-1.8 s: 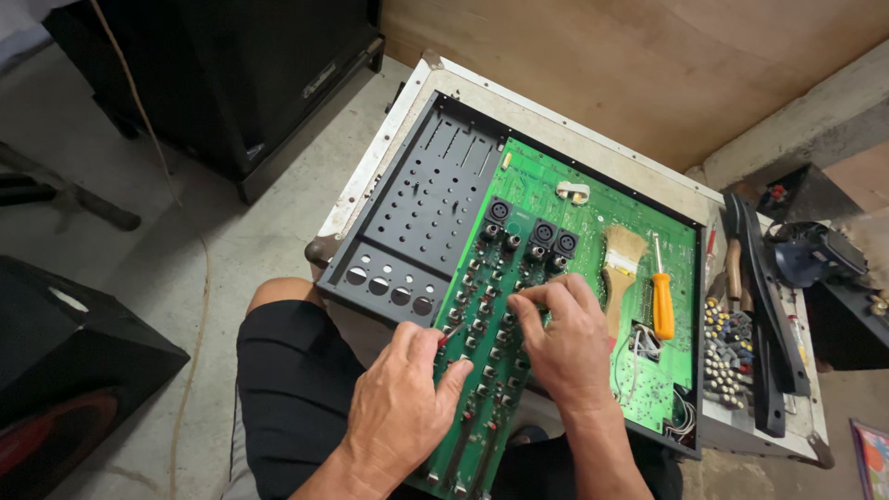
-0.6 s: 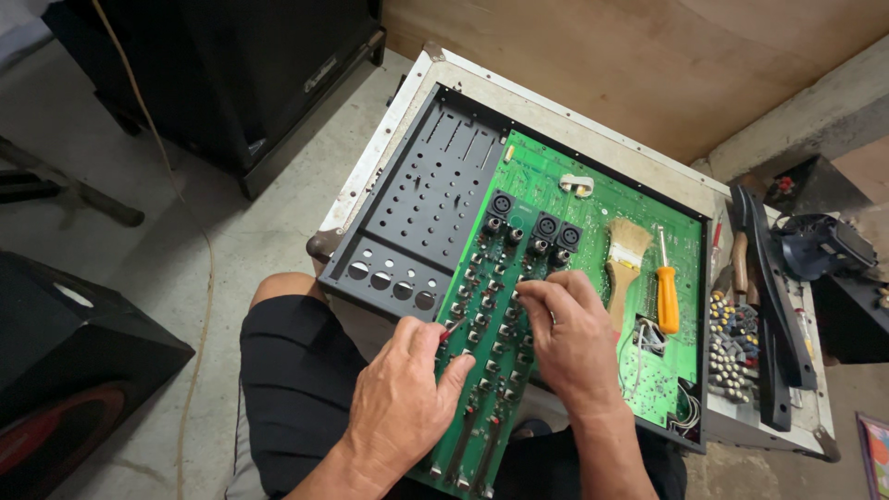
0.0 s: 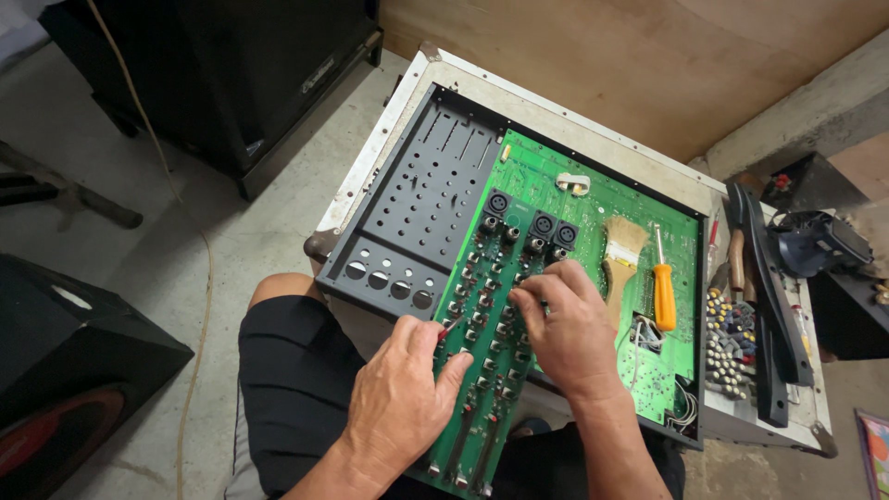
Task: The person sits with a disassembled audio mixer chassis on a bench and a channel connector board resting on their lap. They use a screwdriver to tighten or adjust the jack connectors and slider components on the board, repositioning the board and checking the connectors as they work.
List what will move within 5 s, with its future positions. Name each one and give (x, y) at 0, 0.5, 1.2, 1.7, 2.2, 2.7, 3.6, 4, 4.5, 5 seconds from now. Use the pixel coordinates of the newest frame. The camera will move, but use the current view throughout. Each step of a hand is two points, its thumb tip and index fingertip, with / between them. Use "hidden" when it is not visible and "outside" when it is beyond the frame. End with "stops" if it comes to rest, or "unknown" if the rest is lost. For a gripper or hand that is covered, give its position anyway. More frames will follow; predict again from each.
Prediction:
right hand: (515, 294)/(526, 288) (524, 299)/(518, 286) (508, 313)/(521, 306) (510, 318)/(513, 306) (507, 315)/(513, 306) (536, 332)/(545, 315) (503, 332)/(507, 322) (517, 334)/(525, 320) (508, 333)/(516, 323) (504, 332)/(516, 325)

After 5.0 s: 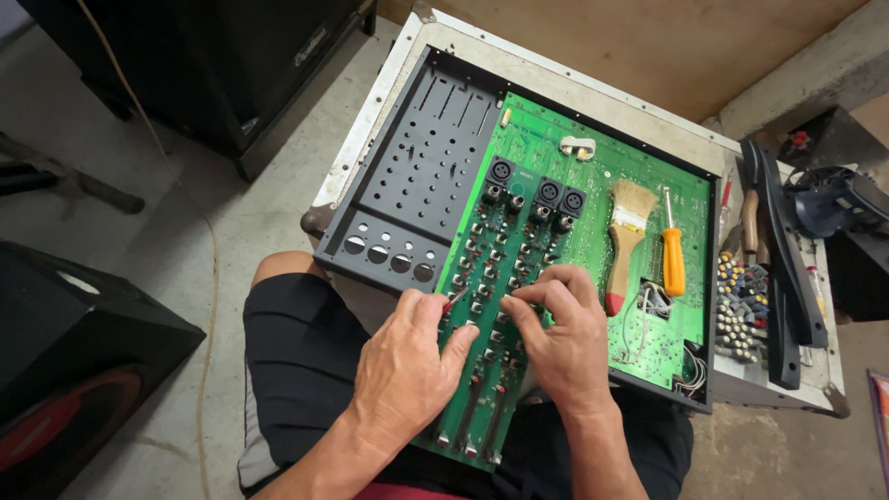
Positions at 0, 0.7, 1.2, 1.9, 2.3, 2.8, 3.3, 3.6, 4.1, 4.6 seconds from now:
right hand: (509, 302)/(522, 295) (513, 307)/(511, 291) (536, 320)/(539, 310) (523, 320)/(525, 301) (506, 324)/(508, 305) (501, 320)/(516, 312) (511, 324)/(501, 310) (523, 334)/(523, 314) (506, 325)/(513, 310) (508, 324)/(508, 311)

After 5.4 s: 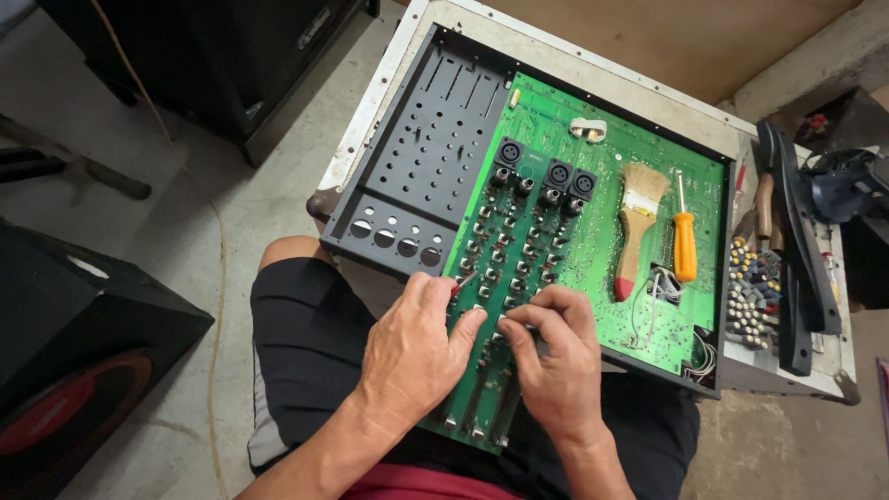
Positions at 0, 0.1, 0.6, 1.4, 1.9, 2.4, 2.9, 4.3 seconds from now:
red and clear tester screwdriver: (454, 290) (455, 291) (454, 290) (454, 291) (454, 291) (453, 290) (432, 309) (436, 308)
left hand: (480, 315)/(453, 287) (481, 315)/(453, 286) (480, 314)/(452, 287) (480, 313)/(451, 286) (480, 314)/(452, 287) (479, 315)/(451, 288) (469, 336)/(433, 299) (472, 333)/(436, 296)
right hand: (506, 325)/(516, 315) (506, 325)/(512, 314) (506, 326)/(511, 315) (507, 329)/(501, 314) (504, 326)/(516, 316) (523, 331)/(516, 311) (490, 350)/(512, 334) (497, 347)/(500, 331)

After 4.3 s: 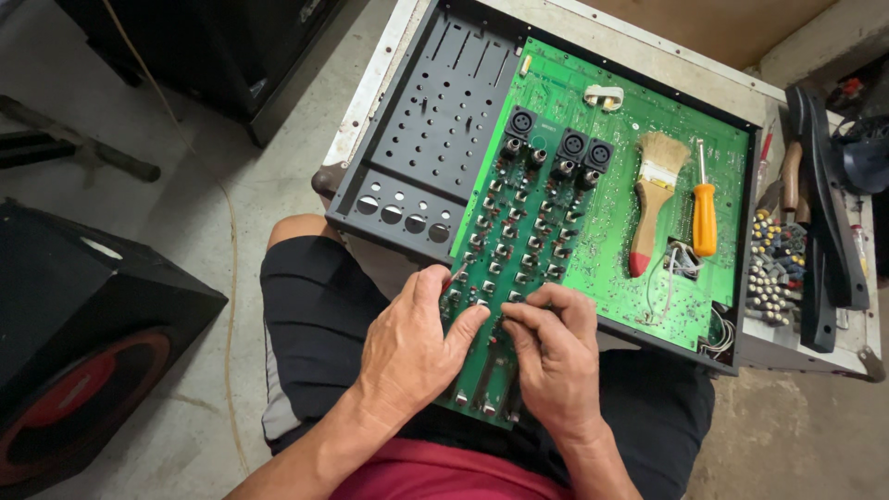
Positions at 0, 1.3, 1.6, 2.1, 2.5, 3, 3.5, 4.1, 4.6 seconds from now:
left hand: (483, 310)/(446, 273) (472, 307)/(447, 276) (463, 304)/(445, 277) (463, 304)/(449, 277) (465, 303)/(450, 277) (463, 303)/(450, 276) (465, 304)/(449, 275) (465, 305)/(449, 275) (472, 309)/(451, 275)
right hand: (508, 324)/(511, 308) (530, 327)/(544, 308) (493, 324)/(514, 305) (479, 312)/(490, 305) (480, 316)/(487, 301) (478, 313)/(495, 306) (482, 316)/(488, 302) (485, 315)/(483, 298) (508, 302)/(517, 285)

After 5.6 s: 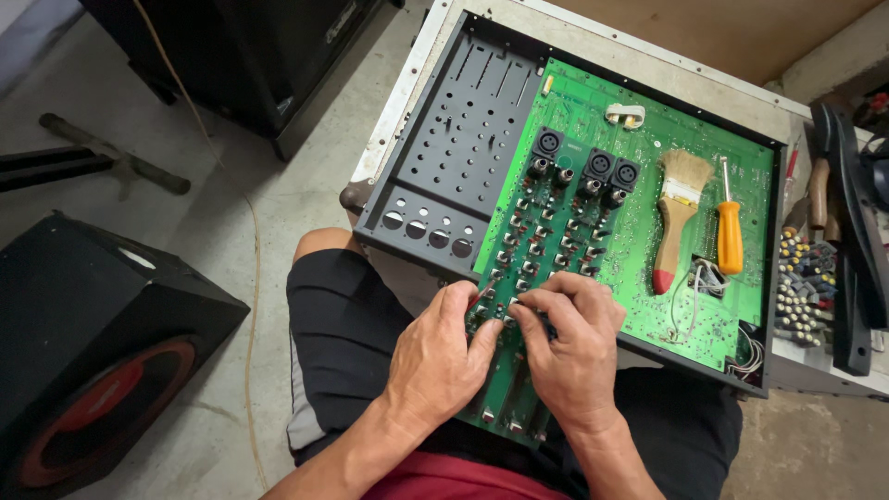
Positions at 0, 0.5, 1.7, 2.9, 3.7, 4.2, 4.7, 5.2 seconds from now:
right hand: (516, 310)/(524, 301) (515, 312)/(517, 298) (512, 310)/(523, 301) (526, 292)/(542, 279) (524, 291)/(526, 278) (521, 290)/(531, 282) (527, 290)/(521, 278) (519, 290)/(537, 283)

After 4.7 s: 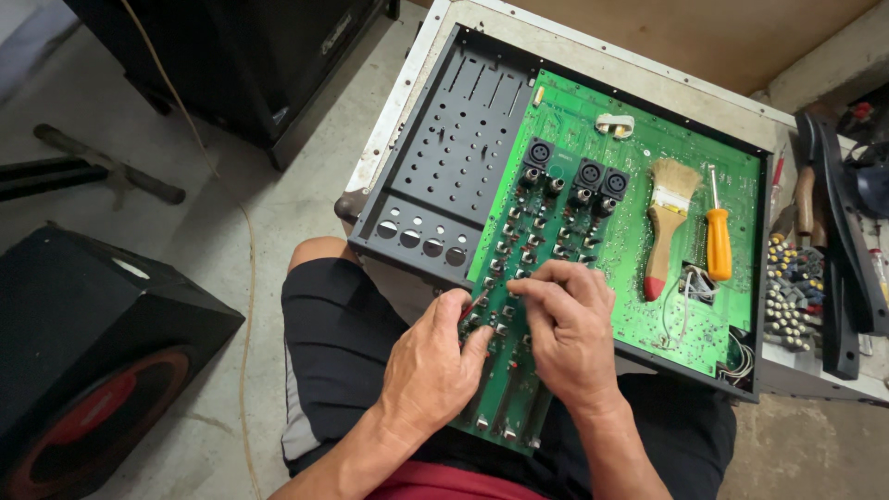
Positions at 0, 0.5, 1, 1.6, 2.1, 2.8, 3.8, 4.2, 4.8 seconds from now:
dark green connector circuit board: (536, 289) (537, 289) (535, 289) (535, 289) (534, 289) (533, 289) (523, 288) (506, 288) (505, 289)
red and clear tester screwdriver: (465, 310) (466, 309) (460, 309) (472, 290) (577, 300) (610, 308) (555, 324) (541, 322) (540, 322)
left hand: (487, 331)/(467, 296) (490, 331)/(467, 297) (484, 324)/(464, 299) (472, 291)/(512, 306) (516, 303)/(511, 281) (503, 302)/(462, 254) (491, 278)/(462, 257) (477, 271)/(449, 256) (477, 271)/(450, 258)
right hand: (521, 298)/(515, 285) (514, 297)/(531, 290) (523, 297)/(517, 280) (481, 388)/(489, 339) (597, 333)/(600, 306) (623, 314)/(634, 299) (554, 334)/(552, 318) (535, 331)/(535, 315) (531, 328)/(533, 313)

